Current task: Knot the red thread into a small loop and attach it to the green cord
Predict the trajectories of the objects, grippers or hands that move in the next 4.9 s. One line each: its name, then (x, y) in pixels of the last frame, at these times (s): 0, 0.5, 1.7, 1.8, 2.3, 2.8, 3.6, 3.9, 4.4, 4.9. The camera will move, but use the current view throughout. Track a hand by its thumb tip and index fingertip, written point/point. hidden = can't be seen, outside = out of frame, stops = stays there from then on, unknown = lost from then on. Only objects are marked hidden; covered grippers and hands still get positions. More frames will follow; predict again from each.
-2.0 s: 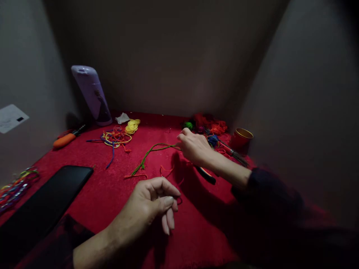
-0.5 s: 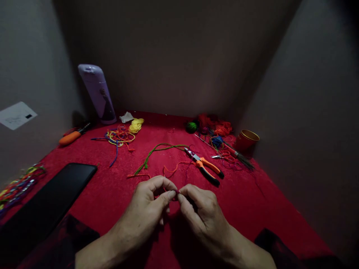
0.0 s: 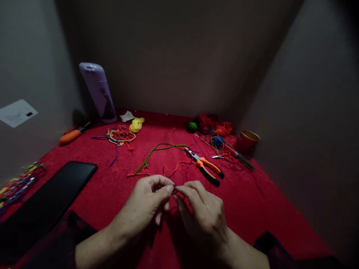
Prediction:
dark red thread: (174, 191) (178, 193) (182, 198) (181, 199) (182, 196) (180, 191) (182, 192) (182, 192) (181, 193) (184, 196)
left hand: (176, 184)/(175, 191) (178, 188)/(177, 193) (185, 194)/(179, 203) (184, 192)/(179, 204) (184, 192)/(182, 197) (182, 188)/(178, 195) (184, 190)/(181, 196) (184, 193)/(181, 189) (180, 195)/(181, 188) (184, 198)/(183, 195)
right hand: (181, 197)/(177, 190) (184, 198)/(184, 203) (240, 136)/(241, 139) (230, 148)/(231, 150) (187, 189)/(190, 198) (184, 183)/(186, 191) (185, 185)/(185, 192) (187, 184)/(186, 190) (187, 186)/(186, 193) (187, 190)/(188, 195)

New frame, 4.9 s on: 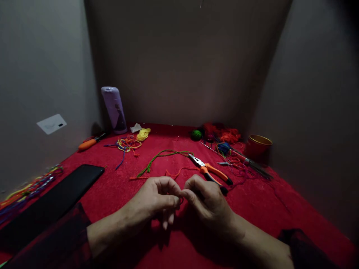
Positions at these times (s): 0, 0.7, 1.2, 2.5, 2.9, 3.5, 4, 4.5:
dark red thread: (181, 198) (180, 192) (180, 190) (181, 198) (181, 198) (175, 190) (176, 193) (175, 195)
red-handled scissors: (229, 164) (229, 164) (229, 164) (228, 161) (240, 150) (201, 225) (191, 210) (195, 203)
left hand: (181, 200)/(181, 197) (180, 188)/(179, 190) (181, 186)/(177, 189) (185, 193)/(176, 196) (184, 191)/(177, 197) (177, 183)/(171, 188) (179, 187)/(174, 191) (180, 188)/(174, 193)
right hand: (185, 192)/(186, 197) (186, 189)/(184, 193) (185, 188)/(184, 194) (235, 158)/(232, 156) (247, 146)/(243, 148) (207, 259)/(212, 234) (188, 235)/(195, 216) (192, 218)/(195, 211)

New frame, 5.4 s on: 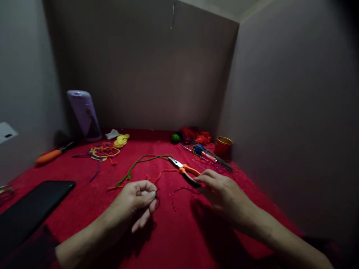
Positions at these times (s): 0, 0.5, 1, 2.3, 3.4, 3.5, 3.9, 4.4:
red-handled scissors: (209, 191) (225, 187) stops
right hand: (202, 188)/(193, 183) (161, 189)/(160, 197) (161, 190)/(160, 198) (162, 195)/(158, 201) stops

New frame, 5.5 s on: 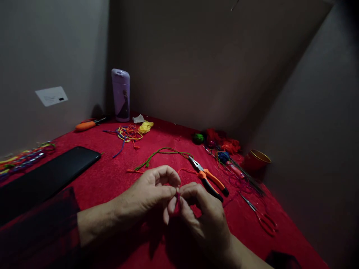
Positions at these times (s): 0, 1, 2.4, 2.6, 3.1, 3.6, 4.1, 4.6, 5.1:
left hand: (181, 191)/(179, 185) (181, 193)/(179, 198) (179, 189)/(176, 192) (178, 189)/(175, 194) (177, 191)/(176, 195) (177, 192)/(175, 199) (177, 193)/(177, 200) (177, 195)/(178, 204) (180, 193)/(178, 204)
right hand: (182, 199)/(178, 204) (185, 198)/(182, 202) (185, 192)/(180, 196) (184, 193)/(181, 199) (184, 192)/(182, 197) (180, 194)/(178, 199) (182, 187)/(181, 195) (181, 190)/(182, 197) (181, 190)/(181, 196)

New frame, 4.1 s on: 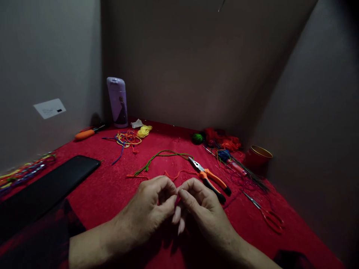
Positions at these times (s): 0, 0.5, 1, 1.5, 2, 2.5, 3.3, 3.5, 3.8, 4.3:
left hand: (176, 196)/(176, 203) (176, 198)/(177, 207) (178, 196)/(177, 208) (173, 195)/(176, 204) (173, 194)/(178, 199) (181, 196)/(179, 204) (183, 191)/(180, 194) (184, 192)/(180, 192) (181, 194)/(177, 194) (181, 194)/(177, 195)
right hand: (180, 189)/(180, 198) (179, 192)/(182, 200) (180, 193)/(180, 199) (179, 191)/(181, 199) (179, 189)/(179, 199) (180, 187)/(181, 194) (182, 186)/(179, 190) (182, 188)/(181, 194) (182, 189)/(181, 193) (179, 193)/(177, 197)

